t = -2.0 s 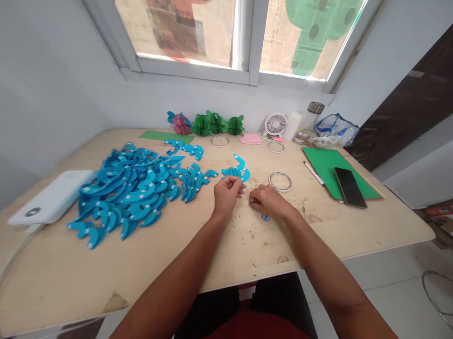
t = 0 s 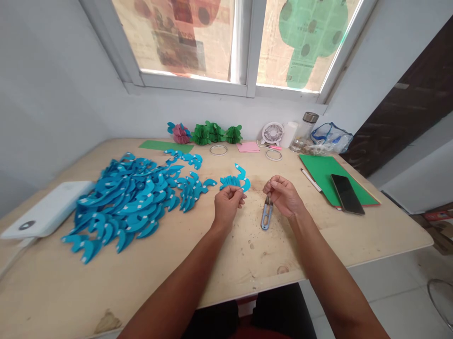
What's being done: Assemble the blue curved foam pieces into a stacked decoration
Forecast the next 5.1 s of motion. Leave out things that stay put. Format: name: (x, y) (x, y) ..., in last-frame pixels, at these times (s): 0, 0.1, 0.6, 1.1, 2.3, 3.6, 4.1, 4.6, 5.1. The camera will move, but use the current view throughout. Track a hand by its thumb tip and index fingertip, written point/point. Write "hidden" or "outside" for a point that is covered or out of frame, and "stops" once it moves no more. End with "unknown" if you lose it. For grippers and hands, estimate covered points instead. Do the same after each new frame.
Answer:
left hand: (242, 192)/(243, 193) (242, 192)/(243, 193) (241, 190)/(241, 193) (240, 189)/(240, 191) (243, 193)/(243, 196) (249, 195)/(254, 190) (246, 194)/(251, 192) (243, 193)/(245, 190) (243, 191)/(246, 188)
right hand: (271, 183)/(273, 185) (270, 184)/(272, 186) (260, 191)/(262, 186) (251, 201)/(249, 204) (256, 197)/(255, 199) (255, 192)/(252, 193) (255, 193)/(249, 192) (250, 196)/(242, 190) (248, 198)/(240, 188)

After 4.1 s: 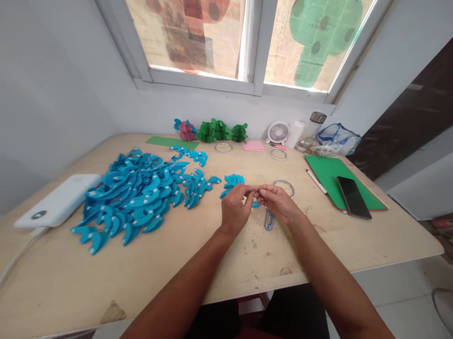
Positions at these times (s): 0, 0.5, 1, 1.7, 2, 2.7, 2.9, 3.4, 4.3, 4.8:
left hand: (251, 193)/(256, 192) (248, 192)/(250, 189) (248, 190)/(251, 187) (248, 190)/(248, 189) (248, 189)/(247, 189) (246, 190)/(247, 191) (248, 189)/(249, 191) (255, 191)/(255, 193) (254, 191)/(255, 192) (252, 191)/(252, 189)
right hand: (260, 192)/(254, 191) (256, 195)/(247, 189) (253, 197)/(245, 186) (252, 201)/(244, 186) (252, 202)/(244, 185) (252, 200)/(244, 185) (256, 192)/(250, 184) (256, 192)/(257, 194) (255, 193)/(253, 193) (258, 190)/(258, 193)

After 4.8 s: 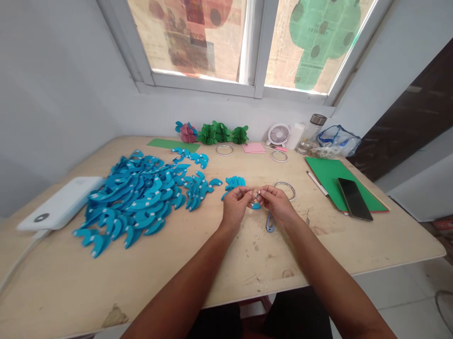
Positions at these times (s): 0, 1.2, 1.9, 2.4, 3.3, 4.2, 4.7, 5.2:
right hand: (259, 192)/(259, 195) (259, 191)/(258, 197) (261, 193)/(258, 193) (260, 195)/(251, 192) (259, 196)/(250, 192) (261, 193)/(254, 188) (258, 196)/(255, 195) (258, 196)/(256, 196)

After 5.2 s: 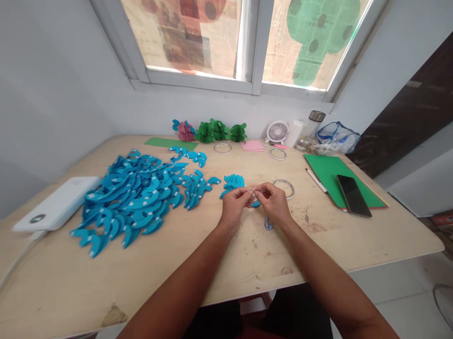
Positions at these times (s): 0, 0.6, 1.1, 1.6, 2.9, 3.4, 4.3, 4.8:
joined blue curved foam pieces: (256, 202) (256, 202) (256, 202) (256, 202) (256, 202) (256, 202) (259, 193) (269, 192)
left hand: (253, 192)/(254, 195) (254, 191)/(255, 194) (254, 191)/(255, 192) (253, 191)/(254, 192) (250, 194)/(253, 190) (250, 192)/(254, 193) (258, 204)/(258, 201) (265, 207)/(266, 203)

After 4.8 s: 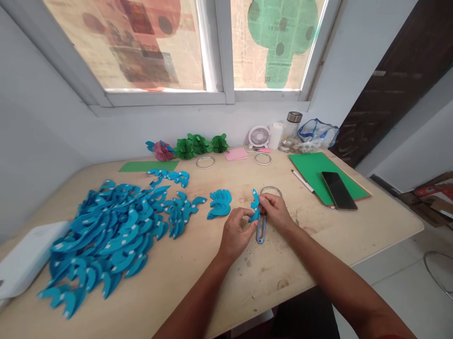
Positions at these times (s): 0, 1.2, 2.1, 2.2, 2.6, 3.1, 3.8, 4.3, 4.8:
joined blue curved foam pieces: (255, 206) (252, 201) (249, 207) (249, 208) (243, 216) (237, 225) (238, 222) (242, 223) (239, 214)
left hand: (254, 222)/(254, 217) (253, 217)/(252, 214) (245, 215)/(247, 205) (244, 214)/(246, 206) (245, 209)/(245, 207) (245, 212)/(247, 213) (245, 211)/(242, 213) (248, 215)/(246, 210) (238, 214)/(240, 203)
right hand: (259, 198)/(259, 209) (254, 209)/(255, 212) (249, 216)/(251, 217) (249, 217)/(251, 218) (248, 222)/(253, 226) (251, 227)/(248, 231) (274, 199)/(271, 199) (281, 195)/(277, 193) (280, 196)/(281, 189)

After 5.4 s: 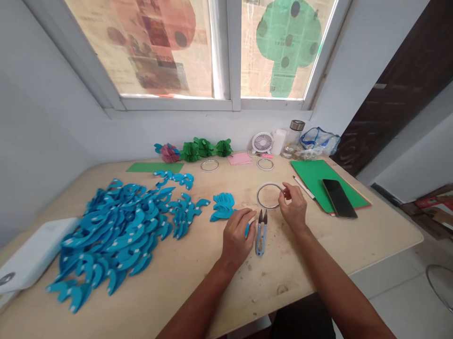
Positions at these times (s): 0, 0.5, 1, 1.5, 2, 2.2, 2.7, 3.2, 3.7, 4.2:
white tape roll: (270, 196) (265, 201) (250, 207) (248, 209) (252, 213) (250, 214) (248, 216) (242, 211) (239, 214) (241, 209)
left hand: (252, 223)/(257, 214) (253, 224)/(256, 211) (241, 214)/(234, 202) (240, 212)/(233, 202) (238, 215)/(238, 203) (236, 214)/(237, 203) (233, 214)/(238, 203) (229, 210)/(229, 200) (233, 211)/(225, 200) (243, 220)/(237, 202)
right hand: (283, 195)/(281, 185) (278, 199)/(276, 188) (263, 206)/(258, 203) (263, 215)/(254, 219) (264, 210)/(257, 223) (263, 215)/(256, 224) (263, 222)/(255, 225) (265, 219)/(255, 211) (268, 226)/(253, 212) (269, 224)/(250, 202)

